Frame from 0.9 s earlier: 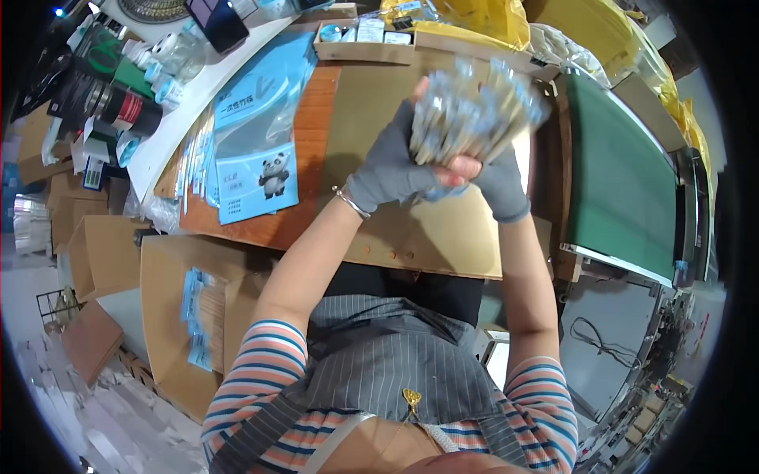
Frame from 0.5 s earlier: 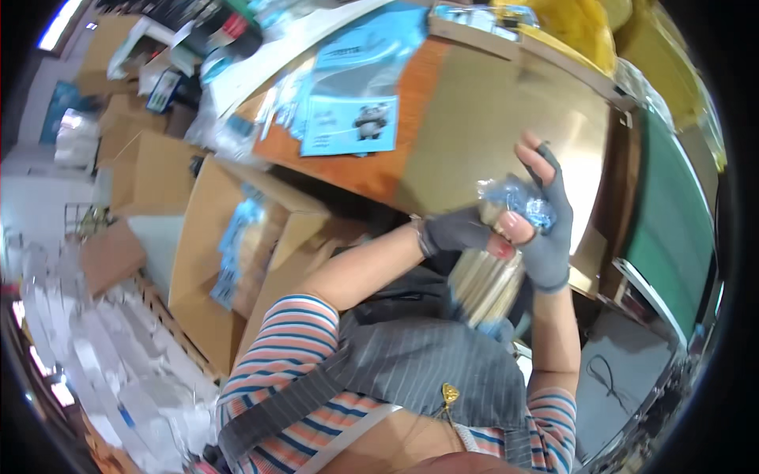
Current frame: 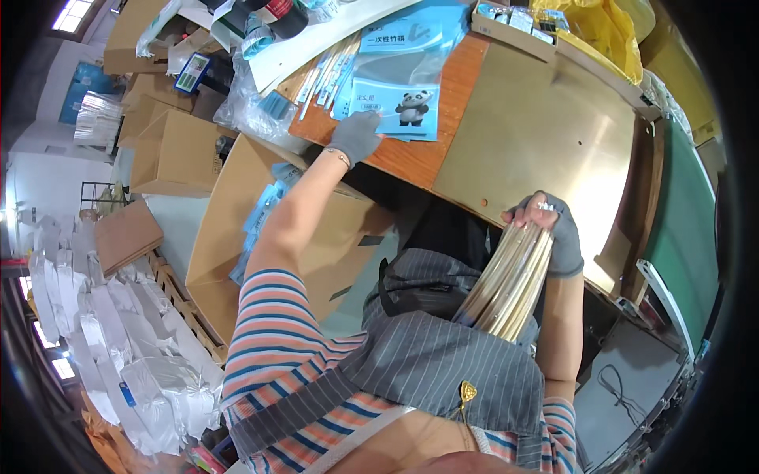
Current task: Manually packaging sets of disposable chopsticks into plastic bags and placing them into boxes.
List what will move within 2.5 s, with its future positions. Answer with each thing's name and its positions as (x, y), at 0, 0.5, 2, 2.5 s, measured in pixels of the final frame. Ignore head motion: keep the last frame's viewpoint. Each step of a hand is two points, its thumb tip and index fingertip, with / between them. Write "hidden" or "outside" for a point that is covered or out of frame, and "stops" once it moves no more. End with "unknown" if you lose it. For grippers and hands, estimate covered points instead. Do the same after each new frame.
bundle of wrapped chopsticks: (512, 275) (515, 274) (510, 271) (555, 264)
blue panda-print plastic bag: (401, 71) (404, 64) (498, 140) (532, 220)
left hand: (383, 133)/(378, 114) (378, 96)/(366, 95) (534, 226)/(549, 206) (556, 233)/(568, 204)
right hand: (539, 214)/(532, 220) (543, 210)/(537, 220) (538, 208)/(522, 204) (590, 229)/(600, 228)

